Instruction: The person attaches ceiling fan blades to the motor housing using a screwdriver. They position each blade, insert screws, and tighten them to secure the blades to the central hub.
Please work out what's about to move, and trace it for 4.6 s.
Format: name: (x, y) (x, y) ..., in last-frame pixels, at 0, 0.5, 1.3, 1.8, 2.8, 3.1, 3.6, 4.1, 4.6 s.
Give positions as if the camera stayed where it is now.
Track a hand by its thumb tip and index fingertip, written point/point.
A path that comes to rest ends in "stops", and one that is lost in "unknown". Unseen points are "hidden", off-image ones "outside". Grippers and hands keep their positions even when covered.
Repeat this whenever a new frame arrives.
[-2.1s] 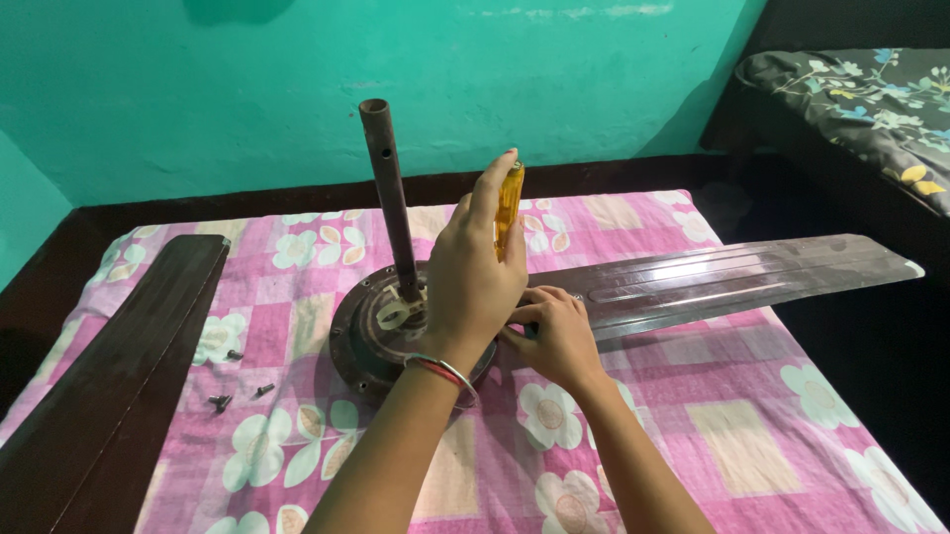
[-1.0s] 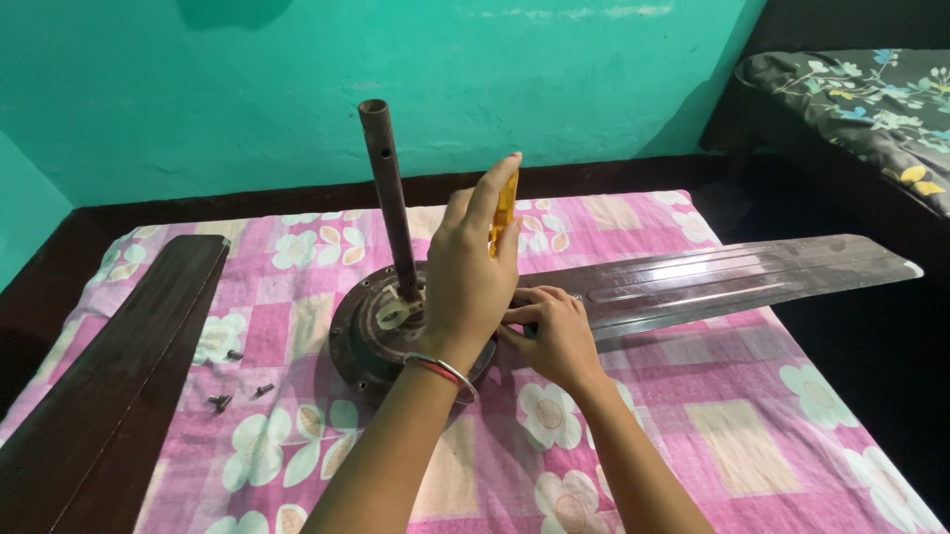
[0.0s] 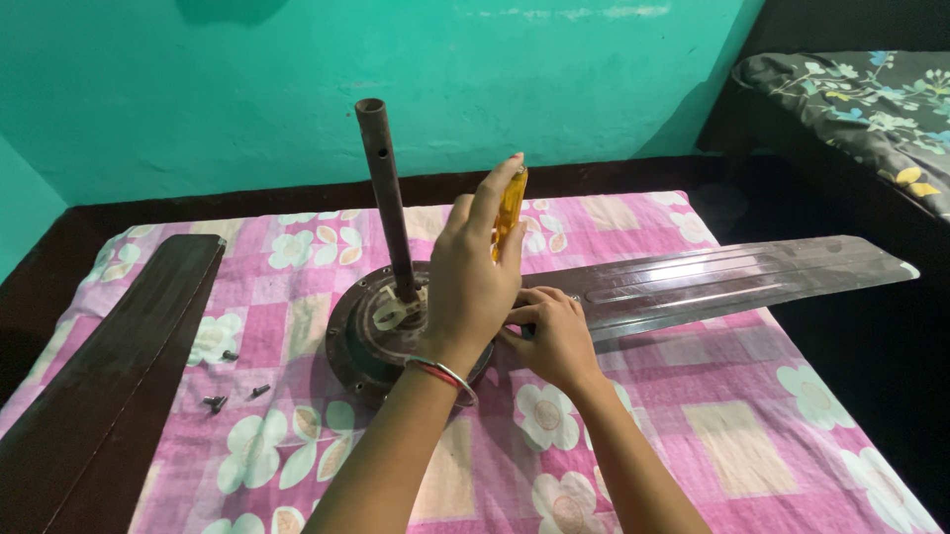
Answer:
yellow-handled screwdriver: (503, 228) (503, 229) (505, 229) (501, 230) (496, 230) (486, 231) (475, 227) (482, 222) (490, 220)
left hand: (524, 220)/(515, 156) (527, 225)/(513, 159) (519, 225)/(508, 153) (523, 219)/(508, 159) (517, 225)/(502, 155) (507, 225)/(487, 155) (495, 219)/(468, 154) (499, 219)/(474, 157) (507, 214)/(490, 146)
right hand: (499, 333)/(497, 320) (497, 334)/(496, 320) (551, 355)/(521, 297) (545, 350)/(520, 294) (496, 352)/(483, 325) (504, 344)/(484, 317) (499, 324)/(498, 295) stops

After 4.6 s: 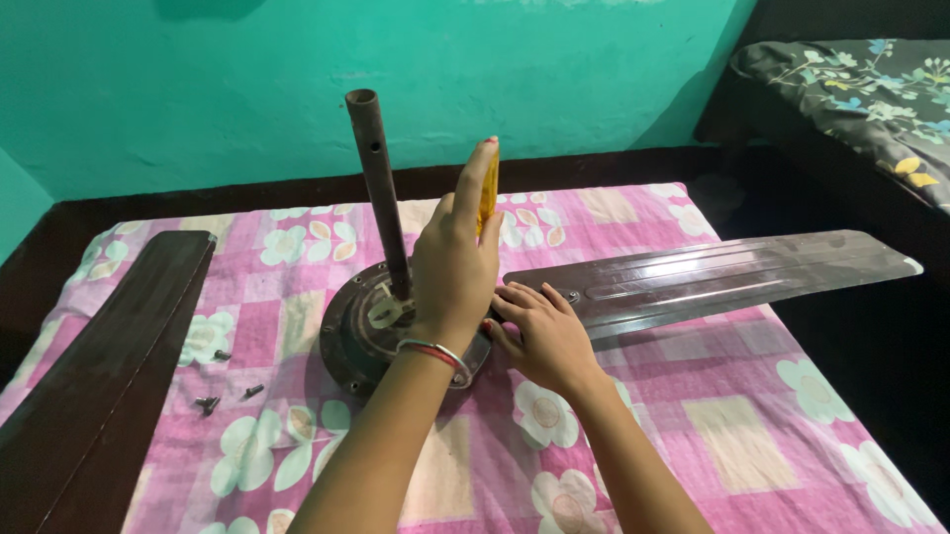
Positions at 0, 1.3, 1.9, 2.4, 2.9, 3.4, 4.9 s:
yellow-handled screwdriver: (484, 217) (497, 201) (486, 197) (493, 198) (489, 188) (489, 183) (486, 195)
left hand: (501, 210)/(483, 141) (514, 196)/(507, 119) (509, 194)/(497, 134) (520, 187)/(513, 118) (516, 185)/(502, 141) (503, 177)/(500, 112) (507, 194)/(491, 135)
right hand: (488, 327)/(488, 294) (486, 298)/(490, 292) (479, 297)/(480, 284) stops

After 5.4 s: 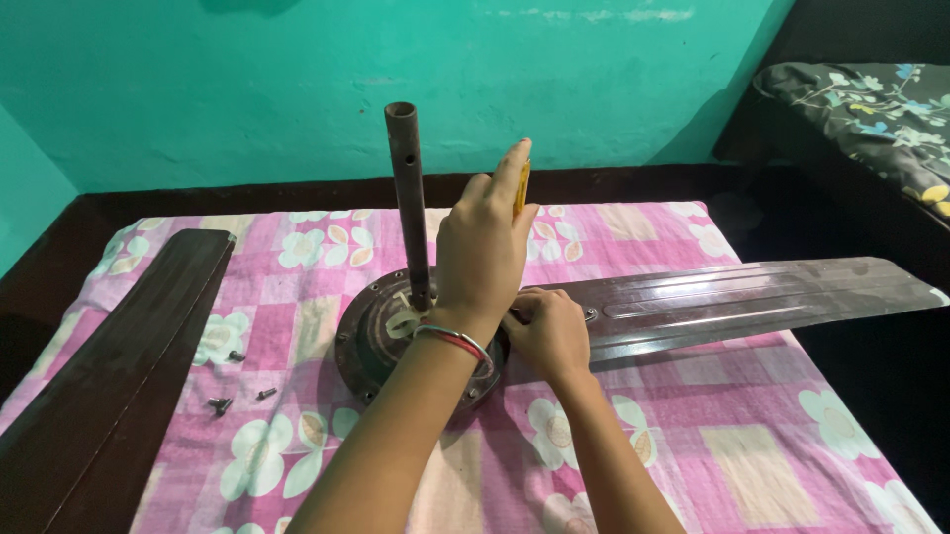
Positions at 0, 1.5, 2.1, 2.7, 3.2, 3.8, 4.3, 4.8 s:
yellow-handled screwdriver: (520, 205) (505, 256) (533, 249) (523, 239) stops
left hand: (535, 205)/(523, 135) (537, 260)/(520, 180) (561, 245)/(559, 163) (544, 240)/(543, 165) (547, 245)/(537, 169) (557, 228)/(556, 144) (556, 230)/(551, 171) (559, 235)/(552, 159)
right hand: (501, 309)/(504, 298) (530, 346)/(514, 319) (510, 337)/(509, 334) (506, 337)/(505, 329) stops

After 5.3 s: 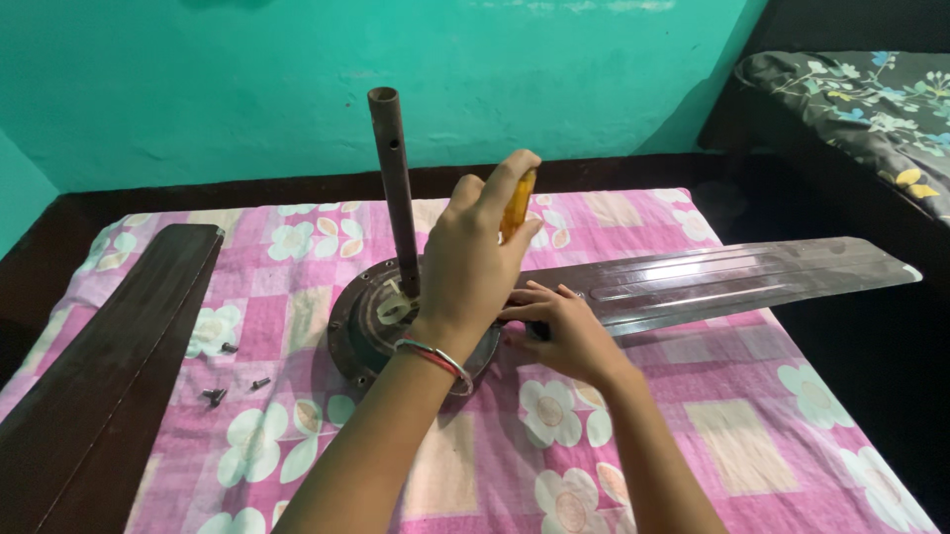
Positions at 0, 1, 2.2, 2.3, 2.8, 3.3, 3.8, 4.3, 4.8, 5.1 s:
yellow-handled screwdriver: (512, 225) (496, 222) (377, 330) (364, 357) (402, 457) (398, 464) stops
brown fan blade: (712, 280) (706, 281) (709, 299) (710, 298) (691, 308) (691, 308) (641, 255) (612, 240) (541, 202) (543, 204)
left hand: (537, 223)/(528, 155) (518, 220)/(503, 152) (382, 295)/(335, 252) (366, 327)/(327, 283) (386, 450)/(369, 425) (364, 399)/(367, 368) (390, 412)/(388, 385) (354, 400)/(365, 375) (376, 417)/(387, 392) (355, 405)/(367, 377)
right hand: (506, 344)/(494, 317) (527, 362)/(510, 310) (537, 341)/(512, 305) (542, 353)/(515, 304) (492, 368)/(482, 330) (465, 397)/(452, 372) (482, 383)/(471, 358) (460, 414)/(444, 385) (473, 388)/(468, 365) (455, 407)/(436, 380)

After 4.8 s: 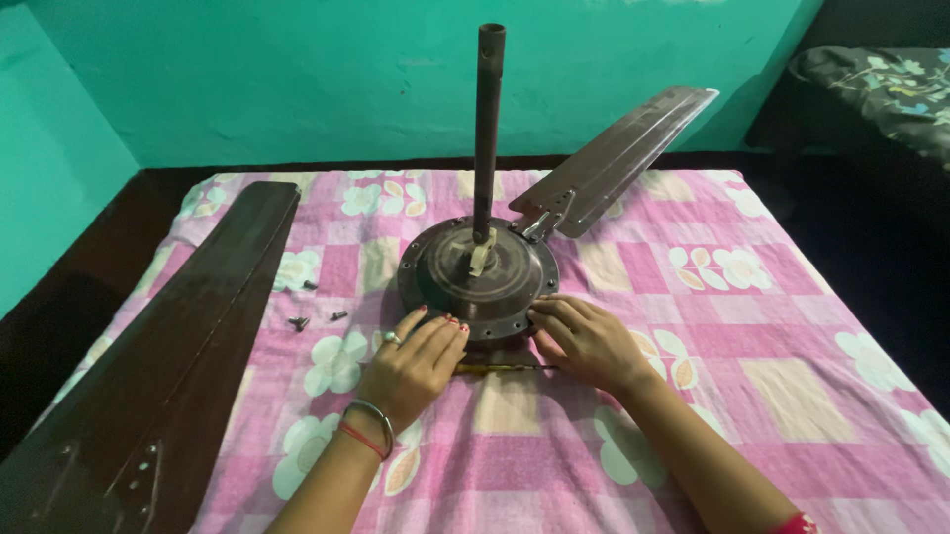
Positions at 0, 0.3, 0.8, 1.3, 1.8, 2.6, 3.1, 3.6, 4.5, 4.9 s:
brown fan blade: (615, 160) (616, 162) (552, 141) (548, 141) (454, 128) (372, 144) (355, 149) stops
left hand: (447, 351)/(458, 329) (429, 338)/(440, 314) (451, 354)/(461, 330) (422, 341)/(432, 319) (443, 343)/(460, 320) (449, 354)/(456, 326) (386, 305)/(356, 275) (233, 350)/(153, 336) (226, 350)/(118, 339) (228, 351)/(130, 327)
right hand: (535, 336)/(531, 314) (517, 351)/(502, 323) (531, 337)/(531, 321) (532, 355)/(524, 329) (542, 334)/(525, 311) (555, 321)/(553, 305) (504, 335)/(498, 299) (274, 342)/(265, 325) (241, 348)/(227, 330) (248, 348)/(238, 295)

